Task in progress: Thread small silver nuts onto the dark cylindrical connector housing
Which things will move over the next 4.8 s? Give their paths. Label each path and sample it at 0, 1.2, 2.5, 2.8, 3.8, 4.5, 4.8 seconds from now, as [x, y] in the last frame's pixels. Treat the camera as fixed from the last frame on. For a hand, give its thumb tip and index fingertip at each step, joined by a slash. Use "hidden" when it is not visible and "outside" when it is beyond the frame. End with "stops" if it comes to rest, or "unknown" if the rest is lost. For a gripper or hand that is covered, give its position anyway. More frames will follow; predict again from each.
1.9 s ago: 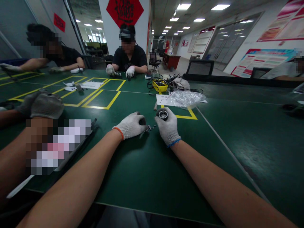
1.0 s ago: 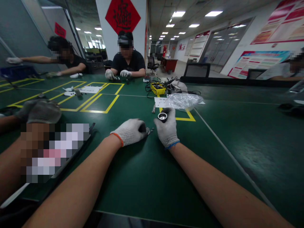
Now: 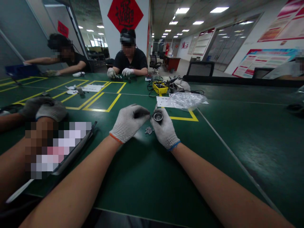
dark cylindrical connector housing: [158, 117] [157, 118] [161, 118] [160, 117] [157, 118] [156, 121] [154, 122]
small silver nut: hidden hidden hidden hidden [150, 127] [154, 120] hidden
left hand: [148, 116]/[149, 116] [155, 123]/[159, 120] [144, 128]/[147, 128] [145, 128]/[149, 126] [146, 129]/[149, 129] [153, 121]/[152, 121] [154, 123]/[153, 123]
right hand: [151, 119]/[154, 116] [152, 123]/[153, 117] [155, 120]/[160, 114] [152, 118]/[160, 115] [154, 125]/[152, 120] [151, 126]/[150, 123] [149, 127]/[148, 125]

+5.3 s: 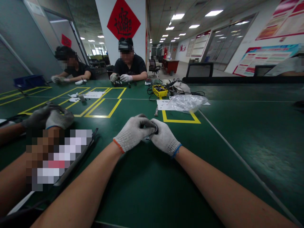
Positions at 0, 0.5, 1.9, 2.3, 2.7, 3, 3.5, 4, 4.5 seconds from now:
dark cylindrical connector housing: [154, 129] [155, 129] [155, 128] [156, 128] [156, 128] [157, 126] [156, 122] [150, 119] [138, 124]
left hand: [154, 130]/[153, 131] [154, 130]/[153, 131] [153, 129]/[152, 131] [153, 129]/[152, 130] [155, 127]/[154, 132] [157, 128]/[157, 131] [155, 128]/[154, 118] [151, 122]/[148, 117] [137, 124]/[139, 120]
right hand: [149, 134]/[150, 132] [147, 134]/[148, 131] [148, 133]/[149, 131] [149, 133]/[149, 131] [149, 132]/[149, 130] [151, 130]/[150, 128] [149, 128]/[152, 111] [150, 130]/[153, 109] [157, 122]/[159, 113]

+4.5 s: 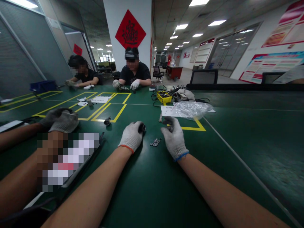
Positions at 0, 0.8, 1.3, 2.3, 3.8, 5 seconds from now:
dark cylindrical connector housing: [142, 129] [142, 124] [142, 120] [144, 98] hidden hidden
dark cylindrical connector housing: [107, 122] [107, 122] [107, 122] [107, 122] hidden [179, 122]
left hand: [142, 129]/[143, 125] [150, 136]/[144, 128] [150, 132]/[144, 123] [149, 110]/[143, 107] [118, 118]/[114, 118] [158, 132]/[158, 125]
right hand: [162, 128]/[164, 118] [164, 125]/[162, 121] [163, 125]/[162, 121] [163, 125]/[161, 121] [160, 125]/[159, 124] [172, 121]/[175, 119]

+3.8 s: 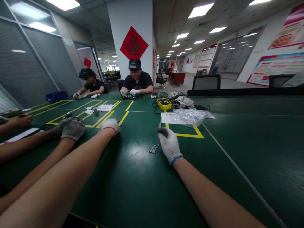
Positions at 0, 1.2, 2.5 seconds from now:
dark cylindrical connector housing: hidden [178, 129] [168, 132]
left hand: [121, 125]/[118, 125] [157, 139]/[158, 132] [160, 144]/[159, 144]
right hand: [159, 133]/[158, 132] [171, 128]/[174, 127] [161, 134]/[161, 132]

